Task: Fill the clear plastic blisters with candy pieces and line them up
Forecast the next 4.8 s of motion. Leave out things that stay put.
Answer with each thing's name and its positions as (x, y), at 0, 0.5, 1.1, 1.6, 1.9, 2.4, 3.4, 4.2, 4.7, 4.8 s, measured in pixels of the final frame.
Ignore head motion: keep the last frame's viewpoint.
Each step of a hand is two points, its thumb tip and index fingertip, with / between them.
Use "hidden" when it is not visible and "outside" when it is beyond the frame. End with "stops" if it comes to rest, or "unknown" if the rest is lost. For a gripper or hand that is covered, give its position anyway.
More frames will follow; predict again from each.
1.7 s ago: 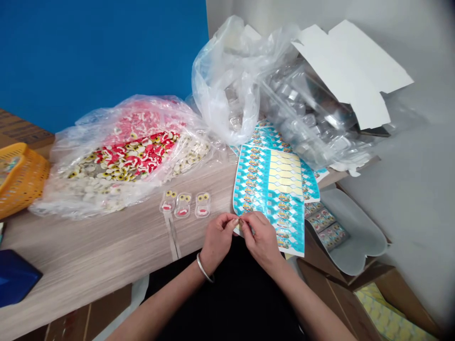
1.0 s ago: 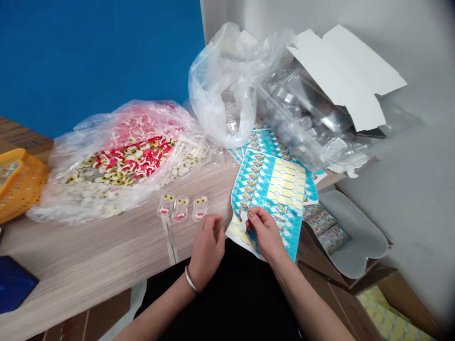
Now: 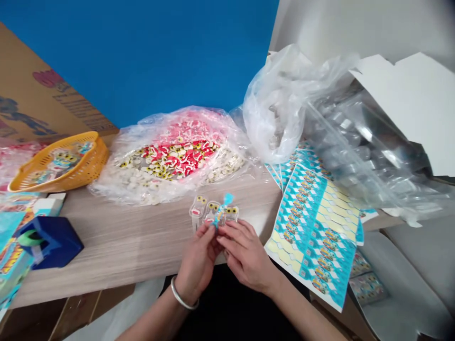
clear blister with candy eyes and mouth: (231, 215) (231, 222) (233, 222) (233, 222) (232, 223) (212, 268) (240, 254) (243, 237) (225, 242) (226, 236)
turquoise label sticker: (221, 209) (213, 214) (235, 232) (233, 223) (231, 223) (210, 269) (236, 247) (238, 235) (224, 242) (224, 236)
left hand: (218, 226)/(217, 226) (203, 224)/(206, 230) (228, 229)/(227, 223) (224, 219)/(224, 215) (224, 221)/(223, 217) (207, 277)/(205, 277) (242, 258)/(243, 248) (228, 231)/(226, 235) (224, 237)/(224, 236) (217, 236)/(219, 235)
right hand: (233, 246)/(220, 235) (238, 223)/(232, 204) (242, 227)/(242, 225) (238, 220)/(239, 212) (236, 222)/(236, 214) (215, 261)/(217, 254) (242, 250)/(243, 243) (244, 235)/(246, 238) (229, 239)/(228, 236) (222, 236)/(222, 231)

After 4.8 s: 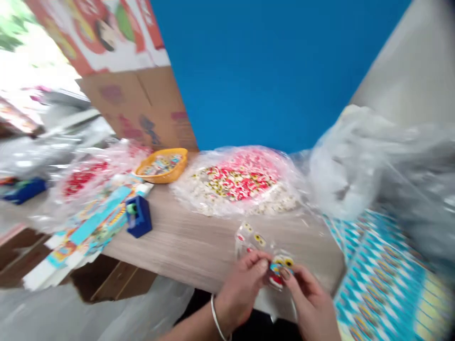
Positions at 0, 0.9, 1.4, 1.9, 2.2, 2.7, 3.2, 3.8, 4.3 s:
partly used turquoise sticker sheet: (387, 296) (387, 296) (423, 340) (421, 336) (411, 334) (410, 337) (398, 325) stops
turquoise label sticker: hidden hidden (358, 322) (364, 323) (365, 318) (361, 316) (334, 280) (237, 227) (255, 242)
left hand: (274, 267)/(272, 267) (327, 306)/(325, 286) (345, 321)/(339, 316) (346, 318)/(345, 317) (351, 322)/(348, 316) (329, 312)/(349, 319) (322, 277)/(333, 290) (232, 234)/(231, 236) (248, 249)/(249, 249)
right hand: (276, 270)/(271, 265) (406, 324)/(390, 315) (351, 321)/(344, 313) (359, 321)/(349, 320) (362, 311)/(355, 319) (369, 311)/(361, 315) (340, 309)/(332, 298) (272, 244)/(273, 233) (275, 254)/(284, 249)

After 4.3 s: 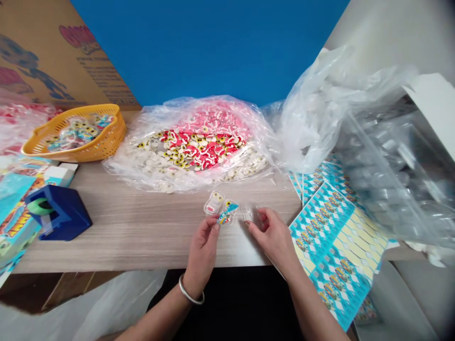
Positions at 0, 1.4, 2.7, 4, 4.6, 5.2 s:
clear blister with candy eyes and mouth: (228, 211) (239, 219) (240, 219) (213, 262) (265, 294) (258, 240)
turquoise label sticker: (226, 215) (232, 204) (240, 219) (213, 259) (258, 285) (254, 237)
left hand: (220, 225)/(221, 223) (228, 213)/(228, 214) (234, 217)/(233, 211) (214, 262)/(211, 266) (268, 303)/(260, 287) (249, 236)/(240, 237)
right hand: (248, 221)/(256, 213) (240, 227)/(241, 220) (249, 218)/(248, 210) (228, 258)/(228, 250) (260, 300)/(252, 261) (262, 236)/(260, 241)

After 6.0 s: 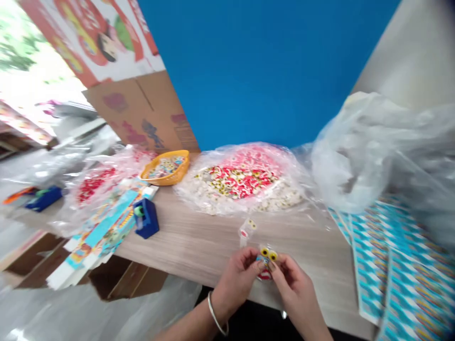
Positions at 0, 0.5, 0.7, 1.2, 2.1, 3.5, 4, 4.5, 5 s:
clear blister with candy eyes and mouth: (247, 229) (247, 229) (247, 229) (247, 229) (247, 229) (247, 229) (247, 227) (263, 253) (264, 247)
partly used turquoise sticker sheet: (423, 301) (423, 301) (423, 301) outside (399, 307) (394, 317) stops
turquoise label sticker: hidden hidden hidden hidden (348, 293) (336, 279) (214, 223) (249, 245) (266, 263)
left hand: (268, 258)/(267, 260) (174, 162)/(173, 159) (247, 244)/(252, 238) outside (340, 298)/(334, 293) (323, 267)/(337, 279) (212, 227)/(210, 231) (243, 246)/(239, 244) (264, 263)/(259, 259)
right hand: (268, 264)/(265, 267) (354, 275)/(352, 270) (442, 328)/(438, 318) (428, 330)/(425, 317) (342, 295)/(333, 286) (349, 297)/(345, 289) (245, 238)/(253, 220) (263, 268)/(264, 242) (274, 266)/(274, 269)

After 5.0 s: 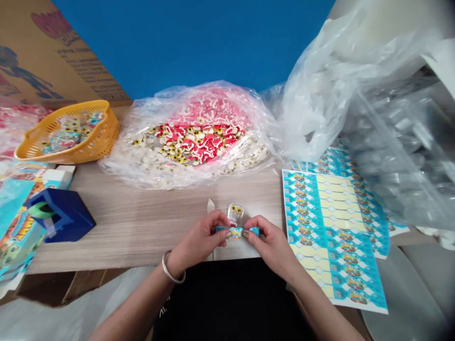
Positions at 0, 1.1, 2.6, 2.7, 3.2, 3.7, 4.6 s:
clear blister with candy eyes and mouth: (235, 216) (229, 228) (270, 265) (279, 272) (266, 239) (275, 249) (247, 244)
turquoise label sticker: (237, 231) (229, 229) (261, 255) (267, 259) (257, 238) (267, 245) (245, 242)
left hand: (235, 234)/(230, 229) (224, 224)/(219, 221) (267, 263)/(265, 263) (272, 266)/(273, 261) (267, 242)/(256, 232) (252, 235)/(245, 237) (251, 241)/(246, 236)
right hand: (246, 231)/(245, 233) (238, 229)/(235, 218) (276, 256)/(271, 255) (282, 265)/(273, 258) (285, 234)/(272, 228) (278, 245)/(271, 243) (249, 241)/(247, 237)

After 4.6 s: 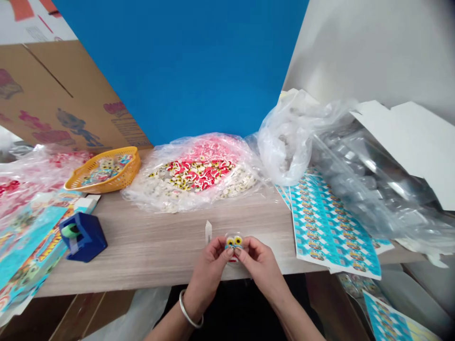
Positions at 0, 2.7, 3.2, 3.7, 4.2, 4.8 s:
partly used turquoise sticker sheet: (402, 322) (303, 272) (353, 279) (356, 253) (348, 242) (348, 242)
left hand: (237, 247)/(235, 245) (292, 242)/(287, 227) (328, 224)/(309, 200) (324, 221)/(317, 204) (274, 226)/(276, 222) (238, 219)/(234, 212)
right hand: (236, 247)/(237, 248) (303, 317)/(288, 314) (405, 285)/(393, 280) (401, 251)/(400, 254) (284, 206)/(287, 201) (235, 222)/(234, 224)

